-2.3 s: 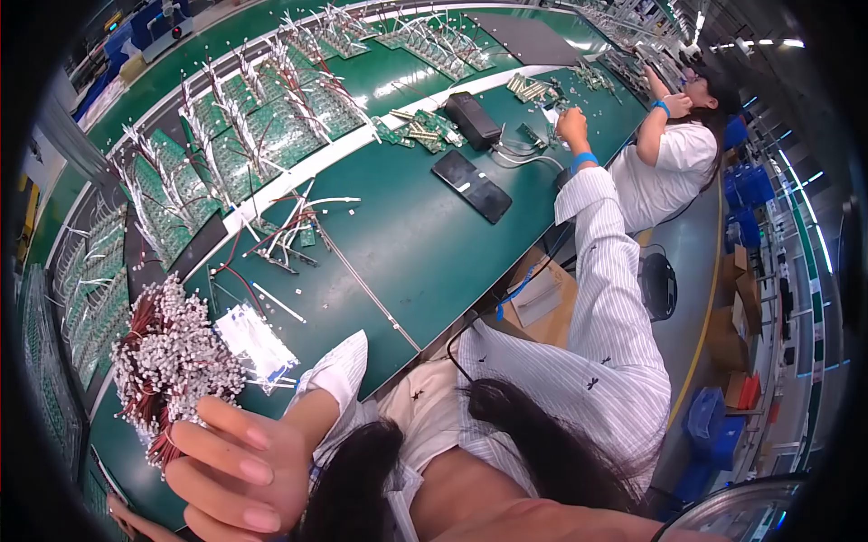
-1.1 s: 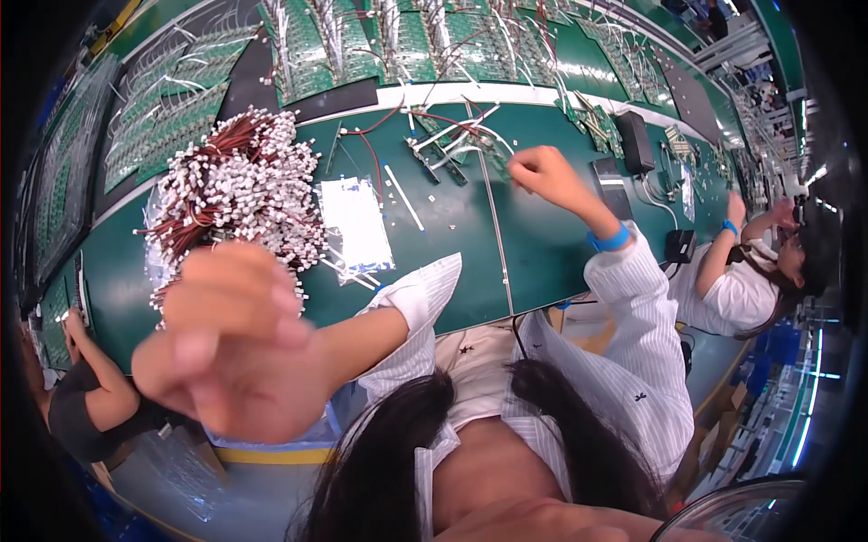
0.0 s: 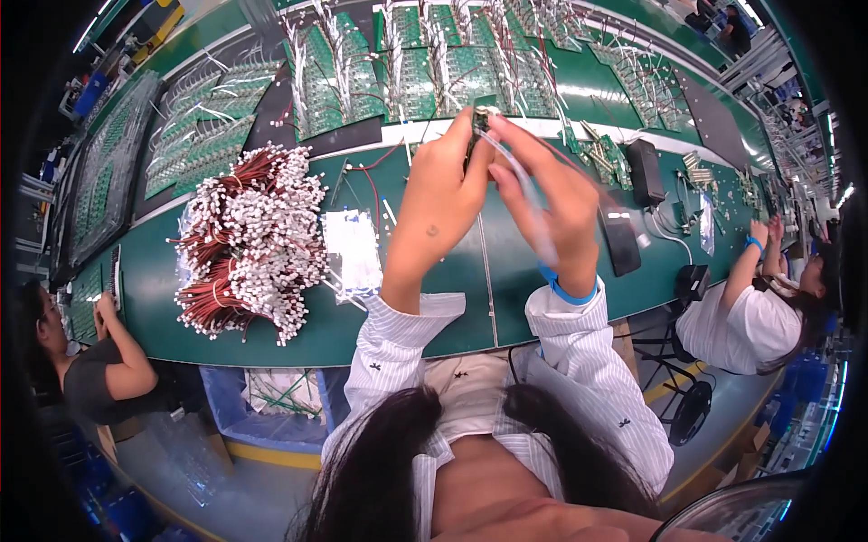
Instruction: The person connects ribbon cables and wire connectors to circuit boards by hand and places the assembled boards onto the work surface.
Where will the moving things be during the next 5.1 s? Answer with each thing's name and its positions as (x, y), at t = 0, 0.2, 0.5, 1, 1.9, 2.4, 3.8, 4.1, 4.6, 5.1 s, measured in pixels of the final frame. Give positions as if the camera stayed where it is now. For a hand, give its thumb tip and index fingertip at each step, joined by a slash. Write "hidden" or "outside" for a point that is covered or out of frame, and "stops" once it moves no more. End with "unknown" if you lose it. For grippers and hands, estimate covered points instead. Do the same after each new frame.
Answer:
narrow green circuit board with ribbon cable and red wire: (480, 125) (511, 134) (539, 175) (675, 191) (678, 200) (670, 194) (599, 158) (593, 157) stops
narrow green circuit board with white socket: hidden hidden hidden hidden hidden hidden (561, 92) (561, 91) (561, 92) (560, 113)
left hand: (488, 138)/(484, 125) (498, 158)/(498, 129) (544, 189)/(539, 176) (554, 181)/(557, 172) (557, 145)/(555, 138) (560, 151)/(547, 134) (556, 102)/(565, 135) (558, 103)/(571, 135) (559, 100)/(556, 141) (563, 112)/(558, 96)
right hand: (496, 173)/(495, 131) (534, 175)/(537, 151) (584, 170)/(591, 156) (737, 168)/(706, 151) (732, 177)/(704, 167) (721, 169)/(694, 165) (646, 138)/(640, 134) (634, 142)/(627, 138) (628, 141)/(623, 136) (605, 138)/(602, 131)

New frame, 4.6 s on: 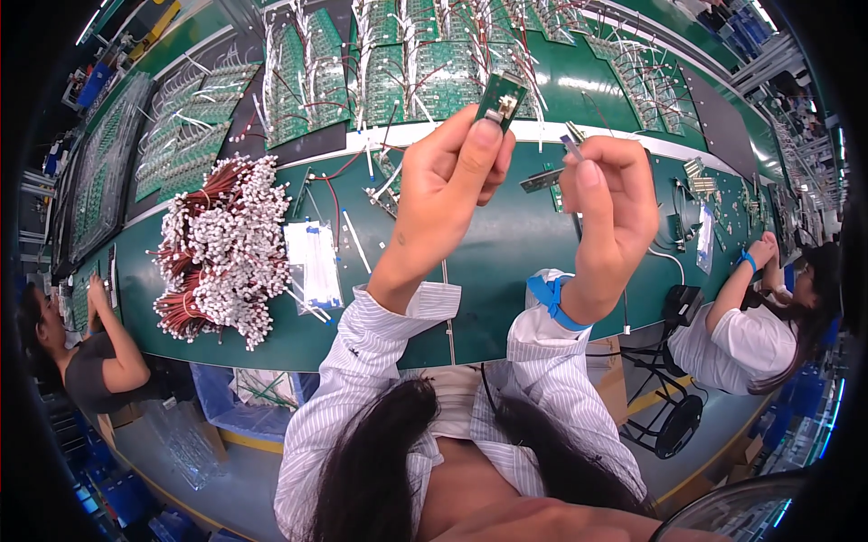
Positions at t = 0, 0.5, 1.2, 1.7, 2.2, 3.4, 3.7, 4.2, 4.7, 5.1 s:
narrow green circuit board with ribbon cable and red wire: (542, 179) (543, 185) (554, 184) (562, 184) hidden hidden hidden hidden hidden (564, 193)
narrow green circuit board with white socket: (499, 106) (503, 130) (480, 114) (521, 128) (554, 129) (566, 133) (569, 134) (569, 131) (562, 139) (539, 126)
left hand: (492, 118)/(494, 164) (502, 129)/(506, 107) (469, 109)/(459, 84) (489, 132)/(476, 100) (502, 139)/(503, 100) unknown
right hand: (586, 164)/(582, 157) (560, 158)/(556, 151) (515, 187)/(511, 176) (567, 165)/(570, 158) (575, 167)/(585, 157) (560, 169)/(576, 155) (558, 170)/(577, 157) (558, 169)/(573, 156) (566, 164)/(573, 152) (545, 155)/(556, 144)

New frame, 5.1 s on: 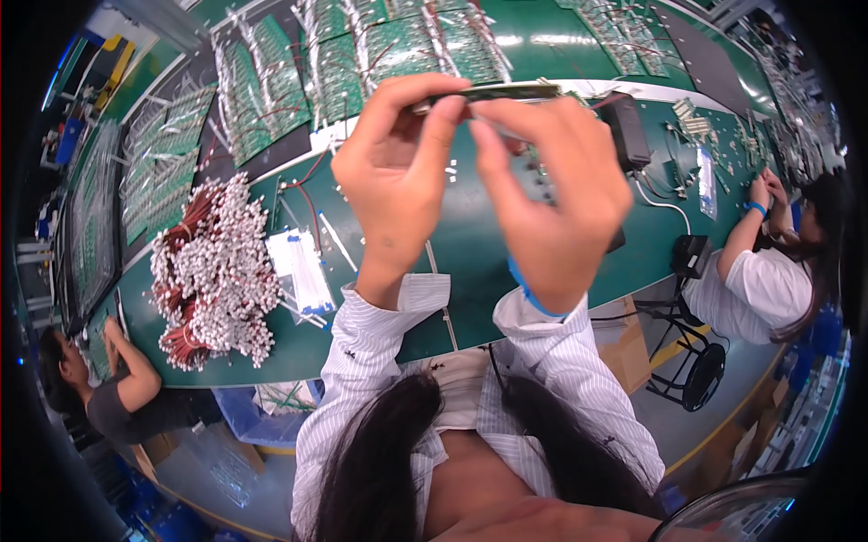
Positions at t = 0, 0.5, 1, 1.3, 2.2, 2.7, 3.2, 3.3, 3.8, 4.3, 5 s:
narrow green circuit board with ribbon cable and red wire: (536, 169) (514, 179) (530, 157) (504, 192) hidden hidden (436, 195) (435, 180) hidden hidden hidden
narrow green circuit board with white socket: (495, 95) (511, 122) (548, 138) (506, 114) (419, 87) (396, 89) (404, 93) (404, 93) (446, 95) (446, 99) (465, 89)
left hand: (472, 108)/(466, 82) (477, 121)/(479, 106) (519, 134)/(523, 119) (485, 117)/(487, 101) (389, 109)/(379, 87) (365, 110)/(357, 90) (372, 110)/(365, 89) (377, 110)/(370, 87) (367, 113)/(401, 84) (366, 114)/(401, 83) (395, 115)/(419, 86)
right hand: (508, 128)/(516, 114) (301, 436)/(298, 416) (319, 494)/(313, 480) (356, 425)/(362, 399) (438, 107)/(436, 111) (426, 123)/(430, 119) (434, 123)/(434, 123) (434, 129)/(439, 122) (451, 133)/(456, 122) (449, 132)/(448, 120) (450, 117)/(449, 106)

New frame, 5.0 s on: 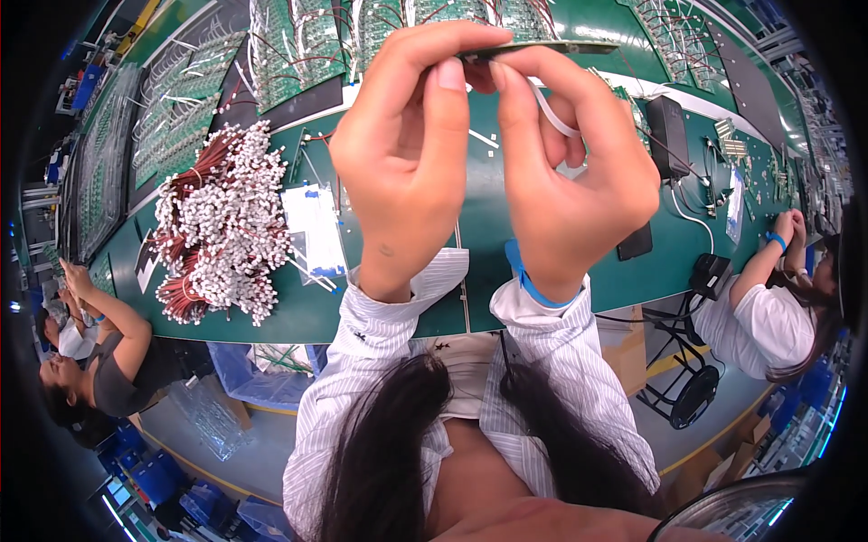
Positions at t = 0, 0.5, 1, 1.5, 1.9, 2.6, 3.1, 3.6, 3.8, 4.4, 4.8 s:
narrow green circuit board with ribbon cable and red wire: hidden hidden hidden (415, 142) (399, 132) (455, 160) (497, 183) (476, 143) (470, 121) hidden hidden
narrow green circuit board with white socket: (536, 49) (517, 32) (475, 12) (463, 18) (405, 20) (368, 16) (473, 53) (372, 46) (381, 52) (394, 50) (397, 37)
left hand: (456, 61)/(486, 36) (446, 59)/(472, 25) (429, 51)/(438, 9) (415, 42)/(416, 7) (373, 39)/(370, 18) (330, 45)/(326, 23) (420, 59)/(430, 31) (347, 43)/(325, 24) (371, 38)/(350, 25) (408, 50)/(387, 15) (402, 56)/(390, 26)
right hand: (511, 76)/(516, 64) (488, 77)/(501, 64) (464, 81)/(474, 46) (467, 67)/(474, 36) (454, 79)/(471, 28) (457, 95)/(474, 94) (448, 63)/(410, 54) (587, 22)/(539, 5) (595, 43)/(532, 37) (452, 66)/(461, 55) (456, 72)/(459, 50)

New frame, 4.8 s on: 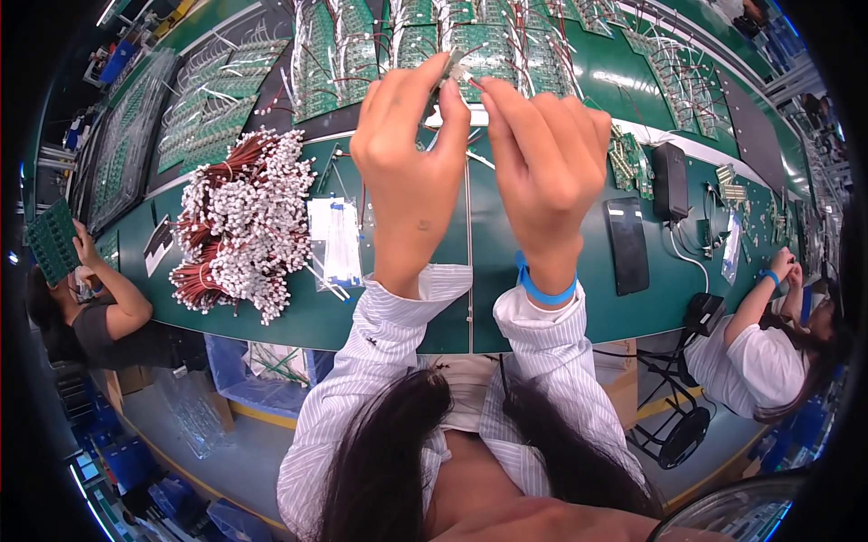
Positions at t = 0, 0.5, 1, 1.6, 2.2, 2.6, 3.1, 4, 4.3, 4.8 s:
narrow green circuit board with white socket: (449, 73) (440, 78) (457, 82) (455, 75) (441, 82) (590, 148) hidden hidden hidden hidden
narrow green circuit board with ribbon cable and red wire: hidden hidden hidden hidden hidden hidden (456, 168) (456, 168) (455, 165) (486, 149)
left hand: (451, 91)/(445, 63) (441, 96)/(434, 71) (457, 100)/(452, 73) (457, 91)/(453, 68) (451, 87)/(450, 57) (449, 86)/(487, 57) (298, 100)/(369, 57) (175, 184)/(227, 125) (179, 181)/(225, 127) (188, 167)/(241, 117)
right hand: (493, 111)/(500, 92) (488, 114)/(491, 93) (497, 116)/(501, 96) (490, 117)/(490, 98) (479, 115)/(485, 99) (657, 158)/(661, 159) (755, 252)/(758, 253) (499, 156)/(490, 138) (485, 173)/(475, 145) (524, 158)/(525, 130)

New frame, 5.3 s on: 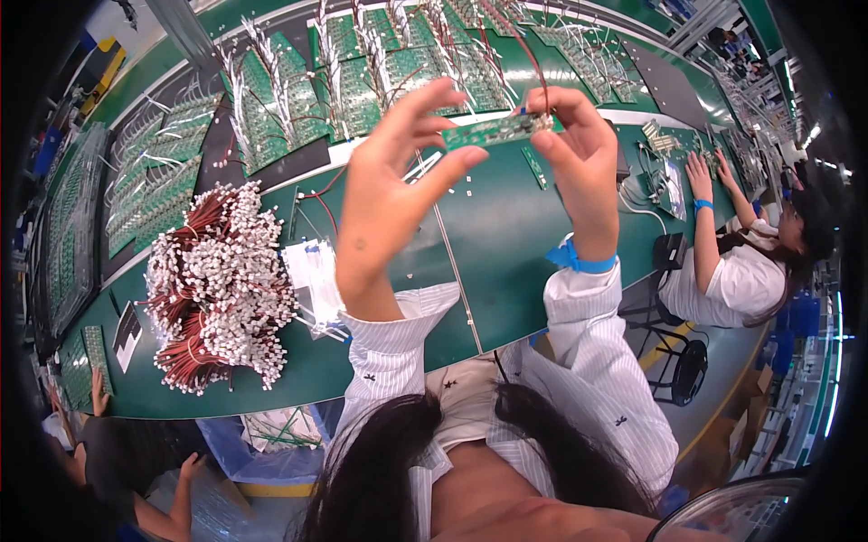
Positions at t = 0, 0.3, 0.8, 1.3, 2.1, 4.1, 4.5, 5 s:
narrow green circuit board with ribbon cable and red wire: (496, 130) (503, 109) (574, 123) (647, 148) (694, 167) hidden hidden hidden
narrow green circuit board with white socket: (534, 167) (534, 167) (534, 167) (529, 164) (522, 160) (472, 71) (434, 73) (489, 79)
left hand: (476, 149)/(447, 80) (498, 138)/(483, 101) (522, 146)/(530, 107) (579, 184)/(598, 146) (515, 162)/(514, 157) (470, 86)/(477, 84) (443, 87)/(452, 85) (491, 95)/(506, 82)
right hand: (536, 137)/(540, 100) (558, 135)/(574, 105) (583, 127)/(587, 114) (662, 124)/(646, 113) (673, 129)/(671, 130) (549, 121)/(541, 133) (535, 128)/(532, 139) (553, 125)/(549, 141)

